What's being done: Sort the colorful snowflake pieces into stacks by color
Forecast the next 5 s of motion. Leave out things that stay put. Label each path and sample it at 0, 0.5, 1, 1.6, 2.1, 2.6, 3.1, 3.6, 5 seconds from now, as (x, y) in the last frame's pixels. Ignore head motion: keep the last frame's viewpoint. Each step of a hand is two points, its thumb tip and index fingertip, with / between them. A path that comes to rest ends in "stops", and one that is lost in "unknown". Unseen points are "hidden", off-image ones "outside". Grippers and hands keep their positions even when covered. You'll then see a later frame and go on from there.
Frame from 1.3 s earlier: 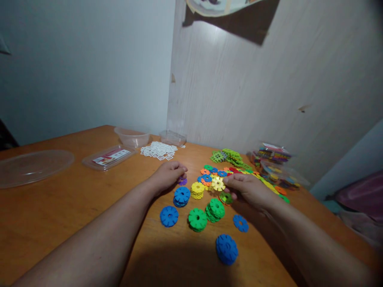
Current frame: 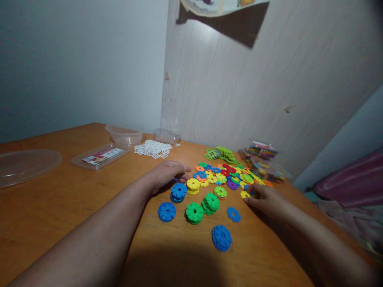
yellow snowflake piece: (246, 195) (245, 190) (199, 181) (194, 184) (194, 184) (194, 184) hidden hidden hidden
yellow snowflake piece: (253, 201) (253, 201) (253, 201) (253, 201) (233, 194) (214, 188) (196, 181) stops
left hand: (190, 169)/(192, 172) (188, 166)/(189, 170) (189, 166)/(190, 170) (190, 166)/(191, 170) (178, 157)/(179, 162) (182, 160)/(182, 165) (189, 163)/(190, 170) (189, 162)/(189, 169) (183, 162)/(182, 167)
right hand: (246, 198)/(250, 198) (247, 187)/(253, 194) (202, 175)/(208, 182) (230, 173)/(239, 181) (249, 200)/(260, 204) unknown

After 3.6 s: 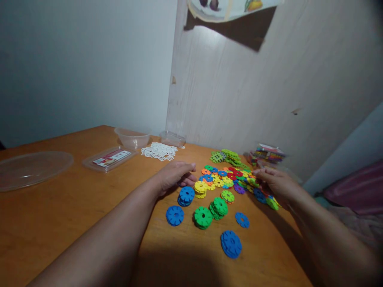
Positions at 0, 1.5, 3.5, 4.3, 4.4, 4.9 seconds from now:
lime green snowflake piece: hidden (256, 185) (248, 205) hidden hidden hidden
left hand: (196, 165)/(196, 172) (189, 165)/(188, 170) stops
right hand: (251, 173)/(257, 179) (256, 191)/(258, 187) unknown

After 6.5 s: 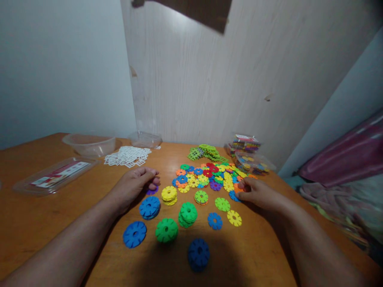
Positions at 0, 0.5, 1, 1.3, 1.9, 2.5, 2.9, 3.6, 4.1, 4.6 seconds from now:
orange snowflake piece: (239, 188) (242, 187) (230, 195) (242, 208) hidden hidden hidden hidden (239, 210) (239, 208)
lime green snowflake piece: (201, 196) (201, 196) (201, 196) (201, 196) (201, 196) (203, 195) (201, 197) (200, 192) (213, 179) (218, 183)
right hand: (237, 194)/(243, 193) (245, 184)/(249, 189) (231, 189)/(235, 194) (239, 200)/(245, 204) (213, 198)/(213, 193) (206, 202)/(210, 199) (205, 200)/(209, 195) (200, 198)/(209, 197) (218, 175)/(221, 180) (243, 215)/(241, 207)

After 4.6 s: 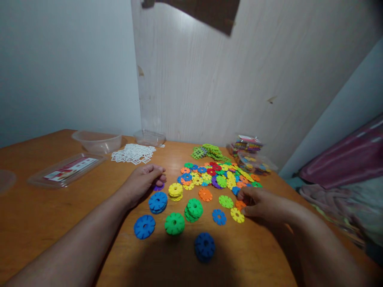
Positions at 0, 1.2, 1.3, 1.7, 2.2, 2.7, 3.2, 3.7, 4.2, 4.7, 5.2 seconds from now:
orange snowflake piece: (241, 206) (205, 195) stops
small blue snowflake piece: (219, 217) (219, 217) (219, 217) (218, 218) (215, 225) stops
yellow snowflake piece: hidden hidden hidden hidden hidden hidden hidden hidden (231, 179) (239, 215) (237, 218)
right hand: (246, 212)/(243, 204) (210, 188)/(214, 189) (214, 188)/(218, 190) (222, 223)/(226, 219) (238, 212)/(242, 208) (239, 220)/(242, 213) (237, 222)/(241, 214) (236, 184)/(240, 185) (233, 178)/(238, 182) (239, 211)/(243, 213) (236, 180)/(238, 180)

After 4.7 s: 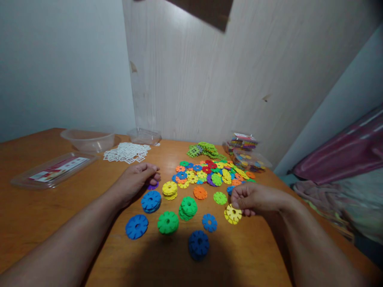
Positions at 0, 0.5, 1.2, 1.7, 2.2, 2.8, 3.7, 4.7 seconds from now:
yellow snowflake piece: hidden hidden (236, 175) (233, 213) (233, 215) (233, 215) hidden hidden
yellow snowflake piece: hidden hidden hidden hidden (227, 179) (228, 178) (233, 214) (233, 214)
right hand: (234, 208)/(237, 210) (231, 178)/(233, 178) (238, 174)/(240, 179) (235, 207)/(237, 210) (229, 180)/(230, 179) (231, 172)/(230, 174) (231, 183)/(234, 186) (238, 185)/(240, 188)

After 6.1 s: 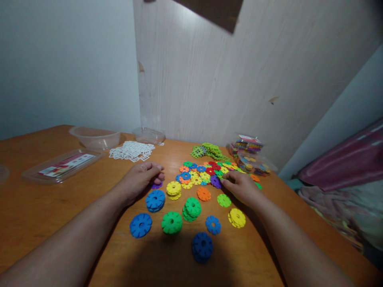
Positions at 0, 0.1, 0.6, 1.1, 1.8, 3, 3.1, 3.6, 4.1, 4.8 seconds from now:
lime green snowflake piece: (223, 181) (224, 180) (226, 183) (227, 196) (224, 200) hidden hidden hidden hidden hidden
lime green snowflake piece: hidden hidden hidden (224, 187) (226, 188) (224, 199) stops
blue snowflake piece: (237, 194) (237, 194) (237, 194) hidden hidden (238, 193) (241, 192) (241, 193) (219, 219) (213, 223)
right hand: (223, 182)/(224, 184) (225, 182)/(225, 184) (231, 177)/(228, 179) (230, 191)/(235, 198) (225, 183)/(232, 186) (238, 194)/(244, 191) (239, 190)/(246, 191) (238, 192)/(248, 193) (221, 214)/(223, 214) (244, 190)/(254, 195)

